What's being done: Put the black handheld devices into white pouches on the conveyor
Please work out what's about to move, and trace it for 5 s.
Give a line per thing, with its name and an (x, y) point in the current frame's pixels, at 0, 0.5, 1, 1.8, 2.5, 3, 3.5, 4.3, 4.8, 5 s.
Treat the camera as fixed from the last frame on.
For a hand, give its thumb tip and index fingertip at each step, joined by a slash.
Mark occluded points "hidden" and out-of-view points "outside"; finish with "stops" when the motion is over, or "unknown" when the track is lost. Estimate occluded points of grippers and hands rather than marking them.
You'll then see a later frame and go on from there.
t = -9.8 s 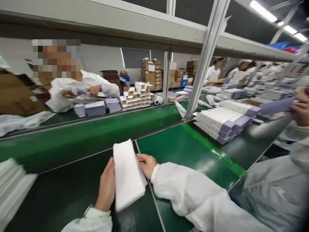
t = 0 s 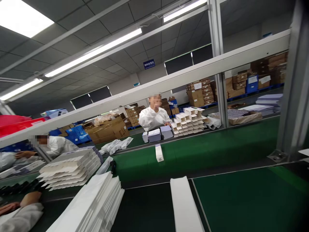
black handheld device: (113, 167) (113, 167) (113, 167) (113, 167) (113, 167) (113, 167) (130, 167) (170, 166) hidden hidden
white pouch: hidden hidden hidden hidden hidden hidden hidden (172, 207) (168, 214) (170, 206)

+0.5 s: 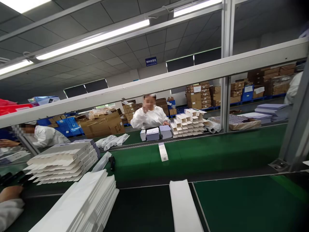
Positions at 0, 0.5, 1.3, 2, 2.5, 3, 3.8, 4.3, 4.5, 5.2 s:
black handheld device: (112, 163) (112, 163) (112, 163) (112, 163) (112, 163) (131, 165) (179, 170) hidden hidden hidden
white pouch: hidden hidden hidden hidden hidden hidden (181, 219) (178, 229) (185, 222) (183, 161)
white pouch: (101, 162) (101, 162) (101, 162) (101, 162) (101, 162) (101, 162) (101, 162) (101, 162) (101, 162) (156, 158)

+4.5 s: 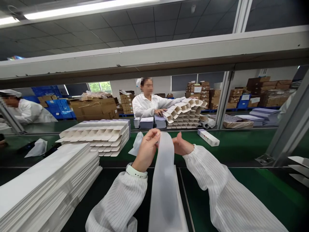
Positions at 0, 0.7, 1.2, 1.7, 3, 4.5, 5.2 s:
white pouch: (165, 180) (173, 143) (183, 140) stops
white pouch: (137, 144) (144, 135) (230, 139) stops
left hand: (162, 133)/(162, 136) (147, 138)/(145, 133) (156, 150)/(159, 151) (157, 159)/(158, 161) (163, 162)/(166, 163) (163, 164)/(165, 161) (165, 163)/(164, 162)
right hand: (178, 129)/(161, 142) (173, 138)/(170, 142) (191, 135)/(191, 135) (177, 154)/(175, 155) (175, 155)/(176, 160) (170, 162)/(169, 165) (170, 160)/(169, 161)

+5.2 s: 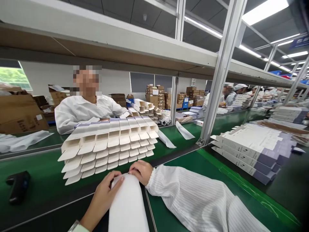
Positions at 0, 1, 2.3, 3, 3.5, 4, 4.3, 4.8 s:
black handheld device: (18, 186) (18, 186) (18, 186) (89, 163) (109, 157) hidden hidden hidden
white pouch: hidden hidden hidden hidden hidden (95, 217) (88, 215) (137, 151)
left hand: (123, 181)/(123, 180) (122, 184)/(122, 186) (118, 186)/(112, 196) (120, 186)/(121, 189) (117, 179)/(118, 184) (111, 151)/(114, 155) (101, 149)/(104, 146) (122, 184)/(119, 185)
right hand: (130, 175)/(129, 176) (128, 184)/(130, 183) (126, 187)/(132, 192) (105, 167)/(101, 161) (117, 155)/(127, 137) (124, 143)/(117, 152) (116, 174)/(109, 167) (137, 145)/(141, 136)

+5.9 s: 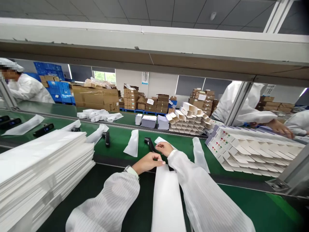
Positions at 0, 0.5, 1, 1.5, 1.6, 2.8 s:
black handheld device: (150, 145) (167, 137) (184, 150) hidden hidden hidden
white pouch: hidden (163, 187) (170, 192) (170, 194) (171, 167) (191, 152)
left hand: (166, 163)/(161, 166) (165, 160)/(163, 162) (169, 156)/(167, 158) (170, 144)/(170, 145) (166, 143)/(166, 135) (165, 164)/(164, 165)
right hand: (155, 148)/(156, 147) (164, 142)/(167, 134) (171, 142)/(170, 140) (170, 172)/(157, 160) (167, 153)/(162, 147) (167, 171)/(166, 164)

